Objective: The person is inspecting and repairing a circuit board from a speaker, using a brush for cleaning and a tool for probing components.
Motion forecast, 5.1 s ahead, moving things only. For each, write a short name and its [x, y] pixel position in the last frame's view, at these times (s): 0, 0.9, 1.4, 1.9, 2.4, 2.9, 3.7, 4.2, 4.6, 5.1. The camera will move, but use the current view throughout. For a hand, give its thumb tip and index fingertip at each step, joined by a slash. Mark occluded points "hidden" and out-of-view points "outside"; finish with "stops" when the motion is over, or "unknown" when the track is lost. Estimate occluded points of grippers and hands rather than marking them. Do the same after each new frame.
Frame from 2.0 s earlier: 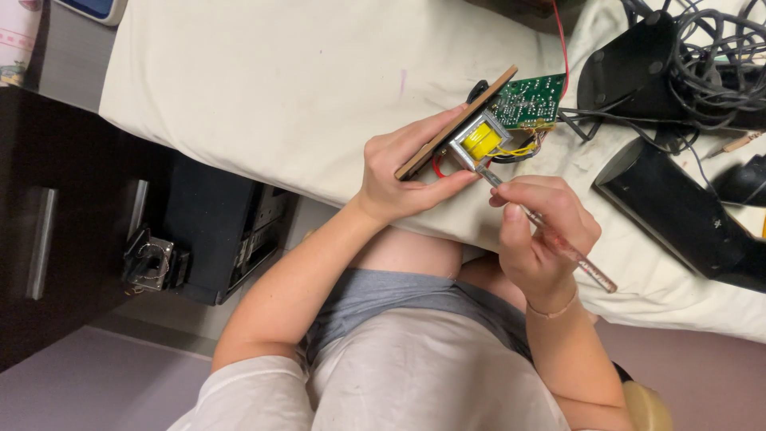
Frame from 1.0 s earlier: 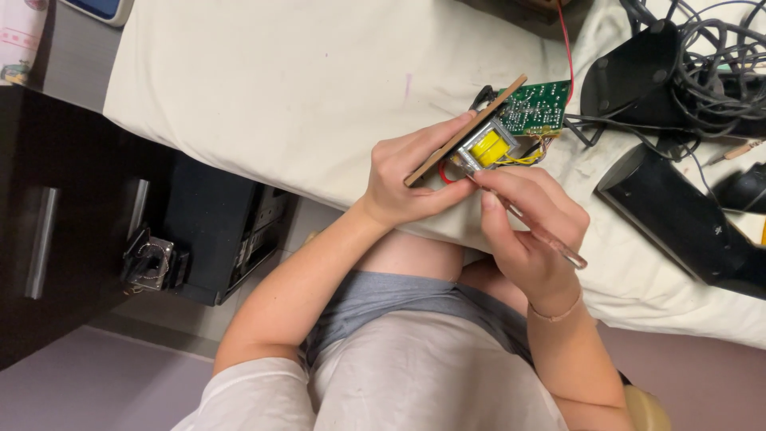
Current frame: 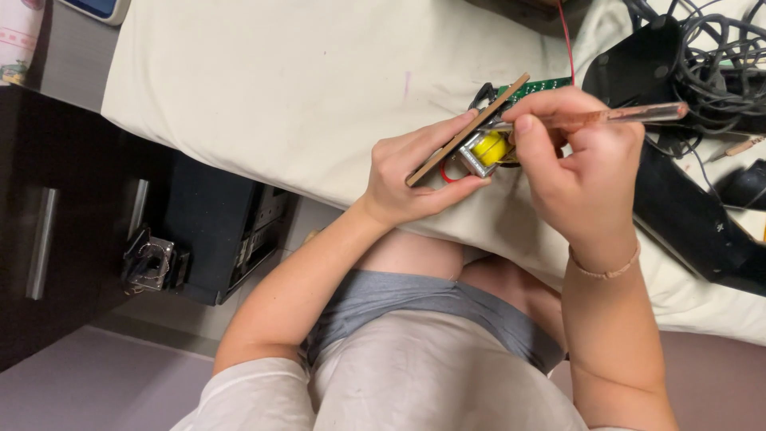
thin clear-handled brush: [579, 119] [610, 88] [626, 86] [592, 138] [581, 148] [567, 126] [623, 103] [567, 135] [666, 120] [617, 117]
right hand: [529, 114]/[511, 122] [552, 85]/[536, 95] [584, 73]/[564, 84] [549, 127]/[528, 129] [530, 139]/[513, 140] [521, 122]/[511, 136] [572, 98]/[555, 116] [516, 133]/[503, 145] [607, 102]/[580, 119] [569, 99]/[547, 121]

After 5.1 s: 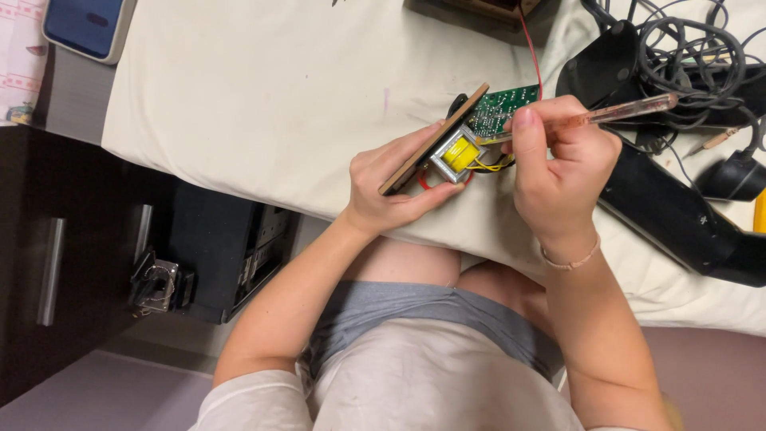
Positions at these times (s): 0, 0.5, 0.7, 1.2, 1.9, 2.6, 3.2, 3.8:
speaker panel with transformer and circuit board: [458, 138] [458, 141] [446, 130] [436, 124] [433, 139] [443, 138] stops
thin clear-handled brush: [574, 121] [567, 112] [597, 166] [526, 207] [499, 216] [559, 218] [506, 187] [507, 194]
left hand: [462, 183]/[434, 129] [463, 185]/[437, 131] [449, 173]/[402, 114] [385, 121]/[401, 131] [435, 158]/[409, 127] [454, 172]/[412, 132] [455, 165]/[424, 102] [453, 168]/[425, 109]
right hand: [528, 108]/[512, 128] [529, 111]/[516, 133] [558, 136]/[532, 145] [489, 183]/[506, 176] [467, 208]/[486, 206] [542, 238]/[550, 214] [466, 164]/[464, 151] [463, 166]/[458, 155]

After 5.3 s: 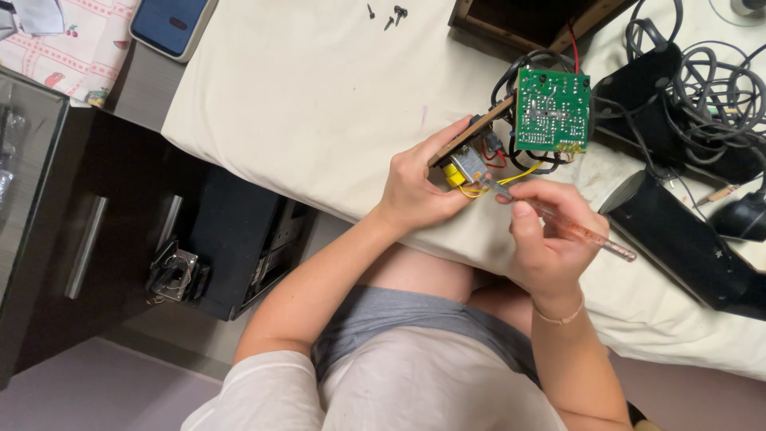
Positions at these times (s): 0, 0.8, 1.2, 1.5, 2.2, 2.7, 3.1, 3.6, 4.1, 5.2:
thin clear-handled brush: [557, 218] [554, 222] [564, 213] [559, 213] [563, 213] [547, 214] [533, 202] [533, 186] [533, 197] [522, 205]
right hand: [519, 192]/[518, 188] [520, 194]/[518, 191] [528, 191]/[525, 185] [523, 193]/[519, 186] [518, 190]/[514, 186] [512, 191]/[507, 186] [497, 175]/[491, 164] [507, 168]/[505, 154] [499, 172]/[496, 159] [487, 181]/[478, 177]

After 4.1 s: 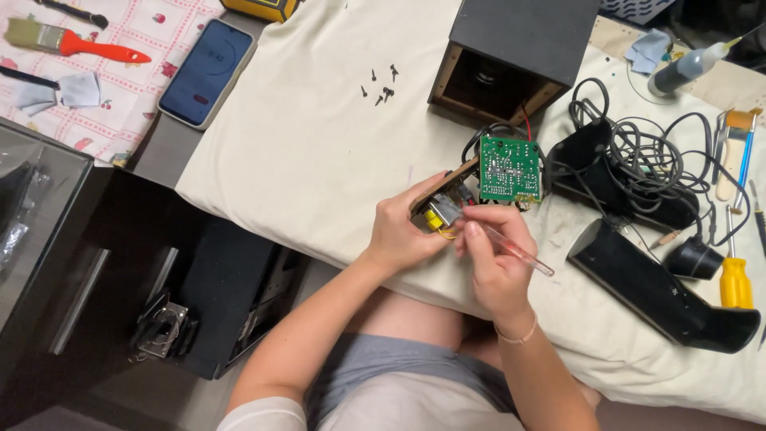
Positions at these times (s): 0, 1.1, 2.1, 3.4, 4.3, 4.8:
thin clear-handled brush: [503, 241] [493, 248] [512, 250] [522, 254] stops
right hand: [473, 219]/[469, 209] [462, 227]/[455, 225] [485, 228]/[477, 226] [491, 235]/[483, 229] stops

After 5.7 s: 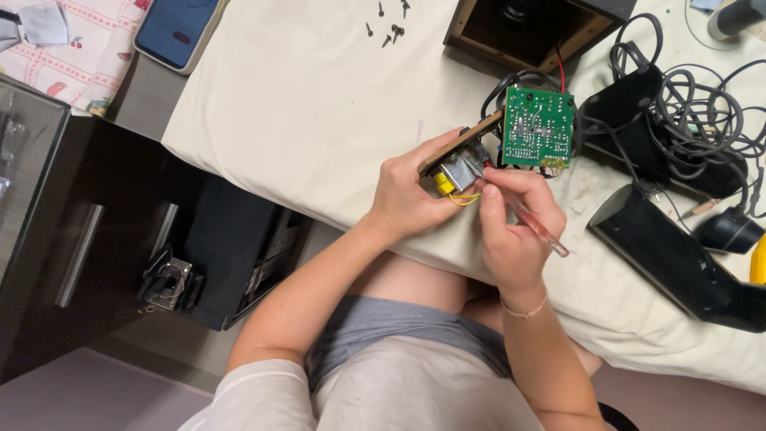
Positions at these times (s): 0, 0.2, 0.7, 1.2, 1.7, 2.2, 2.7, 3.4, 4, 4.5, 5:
thin clear-handled brush: [517, 206] [521, 206] [518, 207] [499, 219] [486, 223] [500, 215] [520, 204] [518, 205] [515, 199] [500, 218] [514, 230]
right hand: [488, 182]/[486, 173] [497, 183]/[497, 174] [493, 182]/[491, 173] [479, 194]/[477, 186] [468, 196]/[464, 189] [479, 191]/[473, 183] [497, 184]/[491, 175] [499, 177]/[496, 168] [488, 175]/[485, 163] [477, 193]/[474, 179] [476, 213]/[457, 204]

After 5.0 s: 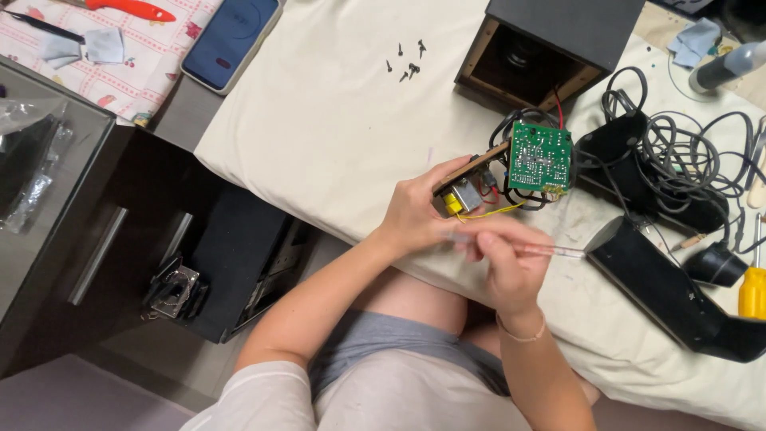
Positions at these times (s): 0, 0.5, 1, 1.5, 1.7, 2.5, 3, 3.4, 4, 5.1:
speaker panel with transformer and circuit board: [481, 180] [498, 177] [511, 167] [513, 166] [514, 171] [506, 166] [510, 166] [511, 168] [509, 162] [506, 164]
thin clear-handled brush: [517, 245] [516, 243] [546, 221] [573, 209] [578, 200] [550, 209] [589, 184] [604, 193] [571, 230] [562, 228]
left hand: [480, 213]/[469, 157] [481, 213]/[480, 154] [507, 200]/[474, 157] [509, 196]/[461, 130] [508, 201]/[444, 131] [496, 198]/[482, 162] [501, 198]/[478, 164] [504, 198]/[479, 165] [498, 195]/[473, 165] [497, 193]/[472, 167]
right hand: [484, 228]/[466, 220] [487, 232]/[495, 209] [519, 212]/[528, 191] [547, 186]/[539, 166] [549, 179]/[547, 168] [518, 189]/[511, 185] [562, 167]/[552, 164] [571, 175]/[557, 181] [548, 211]/[534, 207] [533, 203]/[525, 192]

